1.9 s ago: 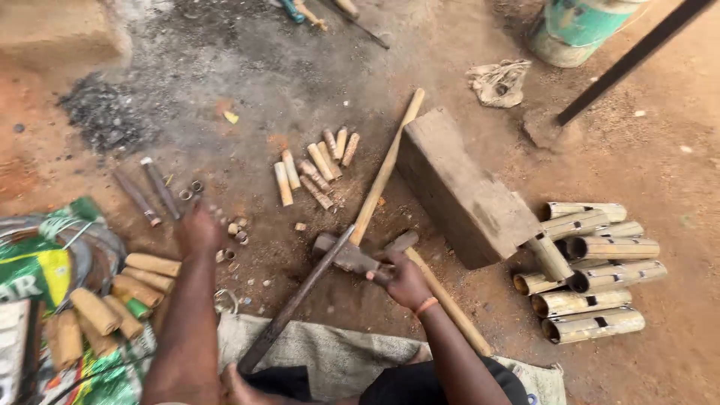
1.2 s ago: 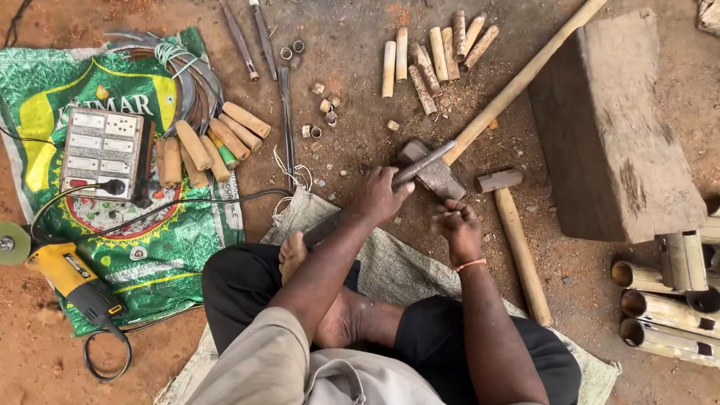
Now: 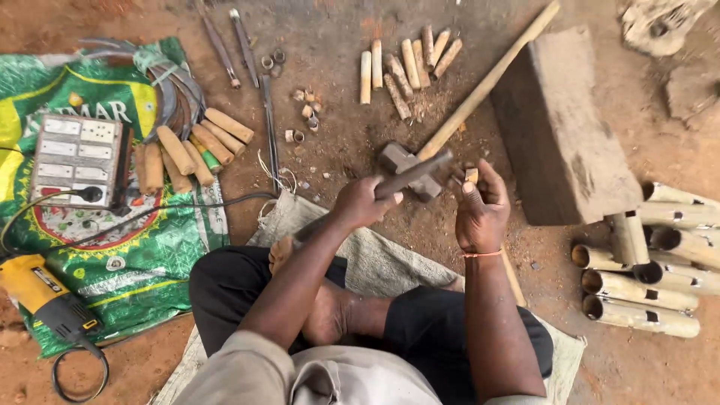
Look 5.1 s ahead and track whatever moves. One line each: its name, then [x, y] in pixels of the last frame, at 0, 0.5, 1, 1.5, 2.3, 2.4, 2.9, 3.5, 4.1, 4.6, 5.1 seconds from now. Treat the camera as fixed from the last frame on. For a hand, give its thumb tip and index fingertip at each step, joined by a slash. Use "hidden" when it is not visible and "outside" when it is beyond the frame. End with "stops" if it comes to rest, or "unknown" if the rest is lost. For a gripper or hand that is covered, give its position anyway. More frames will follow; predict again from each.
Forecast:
long tapered metal rod: [377, 194] [374, 221] [365, 215] [336, 220] [336, 211] [341, 212] [340, 223] [351, 226] [356, 228] [351, 232] [356, 222]
short wooden-handled hammer: [505, 259] [505, 259] [505, 259] [505, 259] [486, 223] [484, 233] [507, 225] [533, 332] [469, 343] [470, 331] [462, 333]
small metal ring: [471, 175] [420, 224] [380, 212] [347, 208] [340, 182] [348, 182] [353, 183] [383, 195] [387, 201] [384, 203] [385, 194]
left hand: [399, 199]/[382, 193] [407, 231]/[396, 218] [396, 224]/[388, 174] [370, 210]/[357, 175] [356, 192]/[350, 167] [358, 190]/[352, 168] [361, 187]/[364, 163] [389, 198]/[392, 175] [401, 196]/[404, 169] [401, 193]/[402, 173] [404, 193]/[404, 167]
right hand: [465, 187]/[477, 167] [424, 216]/[432, 185] [381, 214]/[381, 184] [356, 218]/[366, 184] [479, 240]/[500, 228] [472, 238]/[494, 230] [484, 227]/[505, 220] [493, 311]/[563, 237] [449, 307]/[469, 231] [451, 282]/[460, 205] [442, 291]/[463, 208]

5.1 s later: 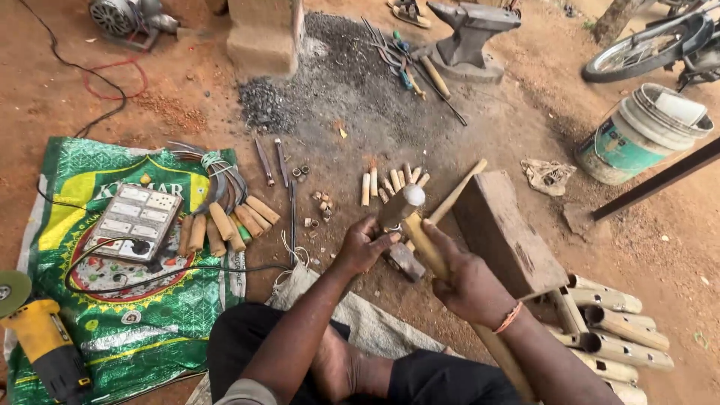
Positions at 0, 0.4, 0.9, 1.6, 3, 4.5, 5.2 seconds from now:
long tapered metal rod: [360, 266] [356, 265] [368, 261] [365, 261] [345, 316] [349, 318] [351, 326]
short wooden-handled hammer: [459, 288] [452, 294] outside outside hidden [460, 310] [467, 313]
small metal ring: [384, 220] [383, 216] [382, 210] [377, 210] [401, 272] [404, 274] [410, 283]
left hand: [395, 236]/[391, 220] [390, 229]/[386, 218] [389, 224]/[381, 209] [384, 269]/[372, 264] [355, 312]/[353, 313] [369, 304]/[359, 309] [375, 313]/[363, 321]
right hand: [438, 278]/[439, 214] [433, 284]/[438, 225] outside/[511, 374] outside unknown

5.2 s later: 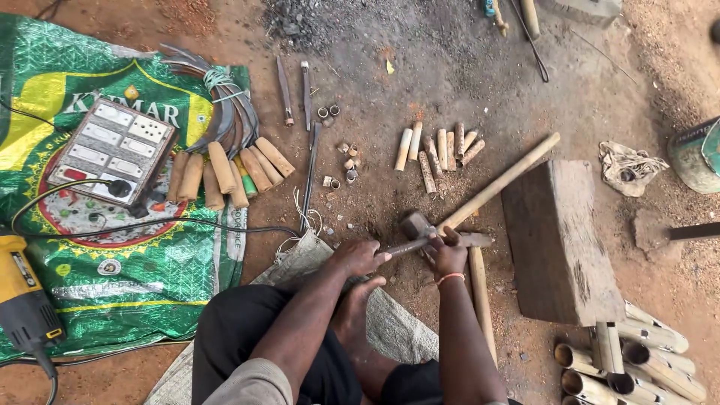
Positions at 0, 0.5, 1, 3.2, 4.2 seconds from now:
short wooden-handled hammer: [480, 290] [480, 290] [475, 290] [456, 284] [586, 298]
small metal ring: [433, 239] [427, 244] [420, 249] hidden [425, 245]
right hand: [432, 235]/[437, 228] [434, 256]/[444, 247] [467, 302]/[487, 287] [458, 293]/[465, 281] [526, 273]/[540, 274]

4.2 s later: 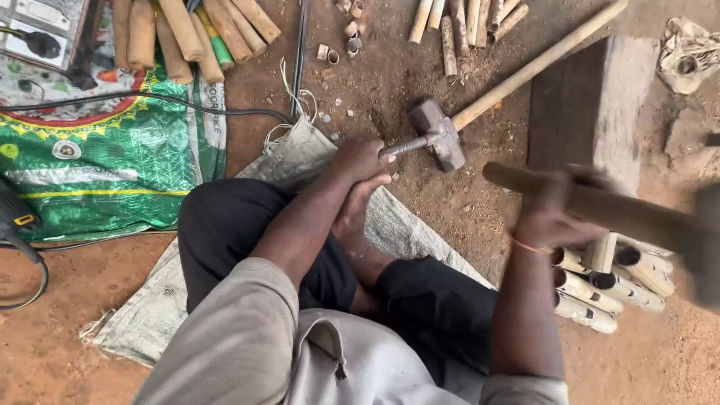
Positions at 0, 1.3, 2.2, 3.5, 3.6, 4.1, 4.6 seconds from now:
long tapered metal rod: [360, 161] [364, 163] [366, 160] [372, 157] [371, 158] [368, 158] [372, 143]
short wooden-handled hammer: [619, 211] [464, 182] [611, 207] [478, 183] [469, 178] [461, 188] [475, 189]
left hand: [390, 155]/[377, 158] [390, 165]/[383, 156] [396, 152]/[379, 164] [399, 165]/[383, 154] [397, 166]/[382, 153] [398, 154]/[379, 155] [394, 145]/[373, 140]
right hand: [551, 178]/[566, 180] [464, 188]/[473, 178] [534, 175]/[549, 173] [480, 189]/[486, 180] [466, 197]/[473, 180] [467, 190]/[477, 180] [464, 195]/[474, 190]

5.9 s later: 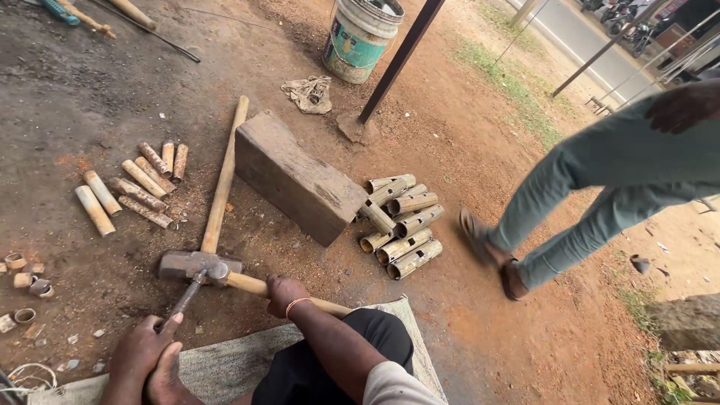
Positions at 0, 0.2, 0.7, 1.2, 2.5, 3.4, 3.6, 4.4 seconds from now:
long tapered metal rod: [164, 333] [162, 333] [174, 331] [166, 344] [164, 347] [160, 354] [162, 361] [168, 349]
short wooden-handled hammer: [276, 291] [275, 293] [285, 286] [281, 274] [261, 264] [254, 246] [270, 227] [278, 251]
small metal ring: [200, 278] [198, 278] [210, 274] [218, 268] [198, 260] [193, 276] [196, 278] [201, 273]
left hand: [179, 317]/[162, 332] [177, 318]/[159, 329] [158, 319]/[141, 330] [173, 336]/[153, 344] [157, 336]/[164, 351] [158, 337]/[168, 356] [162, 336]/[170, 353] [179, 329]/[180, 350]
right hand: [272, 305]/[273, 288] [271, 305]/[271, 289] [282, 296]/[282, 282] [290, 288]/[287, 271] [252, 282]/[253, 272] [237, 270]/[240, 259] [250, 221]/[259, 210] [273, 253]/[278, 245]

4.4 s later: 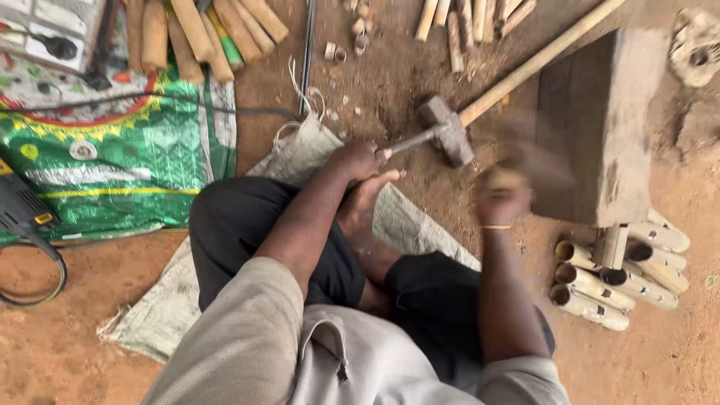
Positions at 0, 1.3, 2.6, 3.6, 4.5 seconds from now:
long tapered metal rod: [369, 158] [371, 157] [371, 145] [372, 154] [379, 170]
short wooden-handled hammer: [512, 180] [470, 172] [520, 169] [486, 182] [522, 188]
small metal ring: [440, 129] hidden [438, 125] [437, 132] [463, 136]
left hand: [389, 154]/[372, 165] [391, 149]/[380, 153] [399, 146]/[385, 147] [401, 128]/[385, 116] [390, 239]/[374, 194]
right hand: [508, 177]/[517, 175] [462, 188]/[470, 174] [495, 180]/[509, 170] [476, 200]/[497, 189] [517, 197]/[529, 174]

